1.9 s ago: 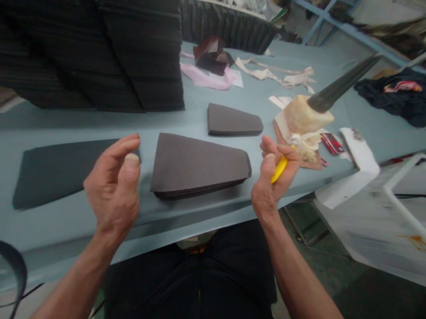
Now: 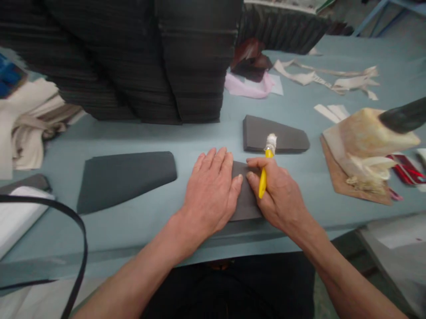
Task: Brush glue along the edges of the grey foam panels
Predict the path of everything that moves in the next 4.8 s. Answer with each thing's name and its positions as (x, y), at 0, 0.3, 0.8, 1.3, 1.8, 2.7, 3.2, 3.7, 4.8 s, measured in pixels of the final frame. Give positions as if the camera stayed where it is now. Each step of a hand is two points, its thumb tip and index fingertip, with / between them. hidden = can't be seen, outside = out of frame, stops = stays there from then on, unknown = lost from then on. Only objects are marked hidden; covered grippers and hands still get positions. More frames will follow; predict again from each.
yellow-handled glue brush: (268, 165) (268, 164) (268, 164) (266, 162) (276, 159) (183, 163) (48, 106) hidden (355, 181)
dark tapered fabric panel: (125, 178) (125, 178) (125, 178) (126, 175) (126, 174) (85, 176) (88, 199) (74, 186) (257, 196)
left hand: (242, 177)/(233, 156) (211, 162)/(204, 142) (146, 187)/(137, 177) (145, 182)/(136, 173) (140, 180)/(140, 180) (61, 197)/(79, 188) (22, 221)/(89, 182) (43, 182)/(107, 173) (215, 147)/(214, 146)
right hand: (250, 176)/(248, 168) (250, 174)/(248, 166) (251, 175)/(250, 166) (247, 173)/(244, 163) (251, 173)/(251, 160) (89, 206)/(144, 165) (46, 135)/outside unknown

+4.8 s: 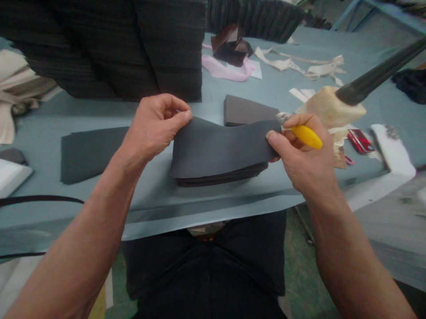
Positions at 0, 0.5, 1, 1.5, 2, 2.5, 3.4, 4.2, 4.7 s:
yellow-handled glue brush: (298, 130) (292, 136) (288, 140) (288, 138) (290, 143) (308, 149) (321, 124) (294, 107) (293, 108)
dark tapered fabric panel: (223, 149) (221, 154) (218, 153) (216, 152) (213, 153) (210, 157) stops
left hand: (189, 116)/(189, 115) (191, 120)/(184, 116) (192, 125)/(188, 117) (193, 128)/(186, 115) (192, 128)/(183, 114) (183, 113)/(173, 107) (146, 100)/(146, 105) (168, 102)/(169, 112) (193, 103)/(183, 116)
right hand: (264, 133)/(279, 129) (257, 142)/(275, 141) (257, 146)/(270, 143) (258, 148)/(270, 144) (262, 149)/(270, 146) (279, 153)/(288, 151) (324, 121)/(305, 119) (323, 85)/(288, 108) (318, 92)/(291, 109)

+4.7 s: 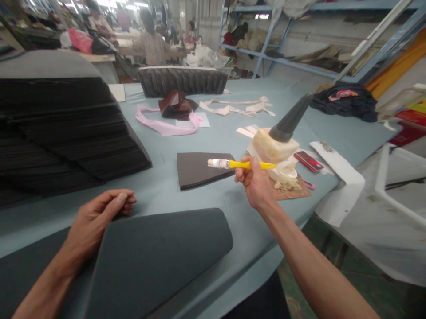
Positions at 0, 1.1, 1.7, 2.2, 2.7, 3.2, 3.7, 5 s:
yellow-handled glue brush: (240, 165) (225, 152) (217, 148) (196, 162) (196, 169) (212, 176) (205, 179) (202, 176)
left hand: (130, 194)/(132, 196) (142, 184)/(148, 181) (164, 178)/(170, 175) (162, 182)/(177, 178) stops
right hand: (254, 152)/(241, 162) (234, 142)/(228, 149) (221, 135)/(219, 144) (194, 149)/(200, 161) (190, 160)/(199, 172) (215, 175)/(215, 177) (206, 174)/(207, 180) (199, 169)/(204, 174)

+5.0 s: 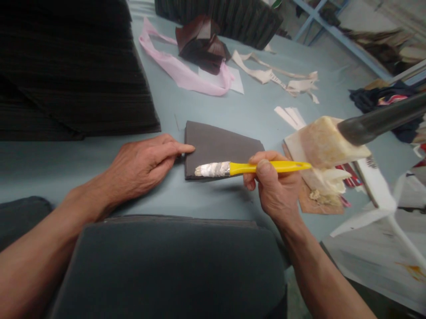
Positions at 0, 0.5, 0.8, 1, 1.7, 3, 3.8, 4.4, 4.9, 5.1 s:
yellow-handled glue brush: (250, 168) (242, 164) (239, 161) (239, 161) (239, 159) (248, 155) (260, 151) (261, 154) (268, 151) (277, 150)
left hand: (175, 155)/(193, 150) (175, 157)/(194, 150) (173, 157)/(193, 149) (174, 157)/(192, 150) (175, 156)/(194, 150) (175, 157)/(193, 148) (191, 159)/(188, 150) (191, 161)/(191, 150) (194, 162)/(190, 151) (195, 162)/(189, 151)
right hand: (257, 158)/(249, 165) (241, 150)/(238, 160) (237, 144)/(235, 158) (232, 142)/(235, 159) (226, 137)/(231, 157) (229, 133)/(236, 160) (248, 132)/(250, 155) (247, 137)/(246, 157) (255, 138)/(257, 157) (266, 137)/(266, 152)

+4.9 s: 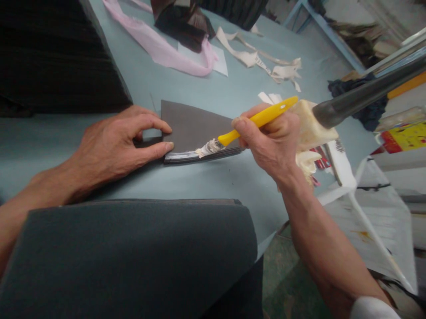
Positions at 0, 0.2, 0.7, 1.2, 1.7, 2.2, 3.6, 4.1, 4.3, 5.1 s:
yellow-handled glue brush: (242, 129) (252, 129) (270, 124) (284, 120) (289, 122) (294, 124) (287, 121) (249, 121) (239, 117) (208, 120)
right hand: (229, 115)/(233, 137) (239, 114)/(243, 133) (262, 106)/(267, 127) (275, 102)/(283, 124) (270, 115)/(275, 128) (274, 115)/(277, 129) (266, 111)/(271, 127) (229, 112)/(242, 125) (212, 114)/(234, 132) (188, 102)/(203, 132)

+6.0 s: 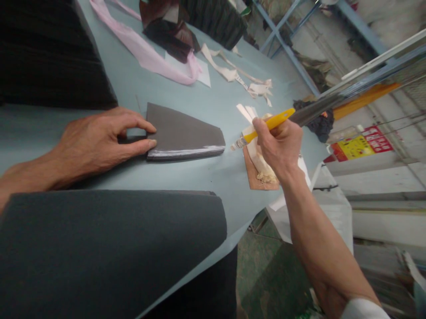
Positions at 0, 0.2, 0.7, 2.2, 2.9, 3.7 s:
yellow-handled glue brush: (260, 131) (255, 129) (243, 109) (247, 122) (239, 125) (241, 119)
right hand: (252, 117)/(259, 138) (244, 118)/(250, 135) (242, 80)/(234, 113) (243, 110)/(238, 125) (231, 116)/(230, 127) (232, 107)/(232, 121)

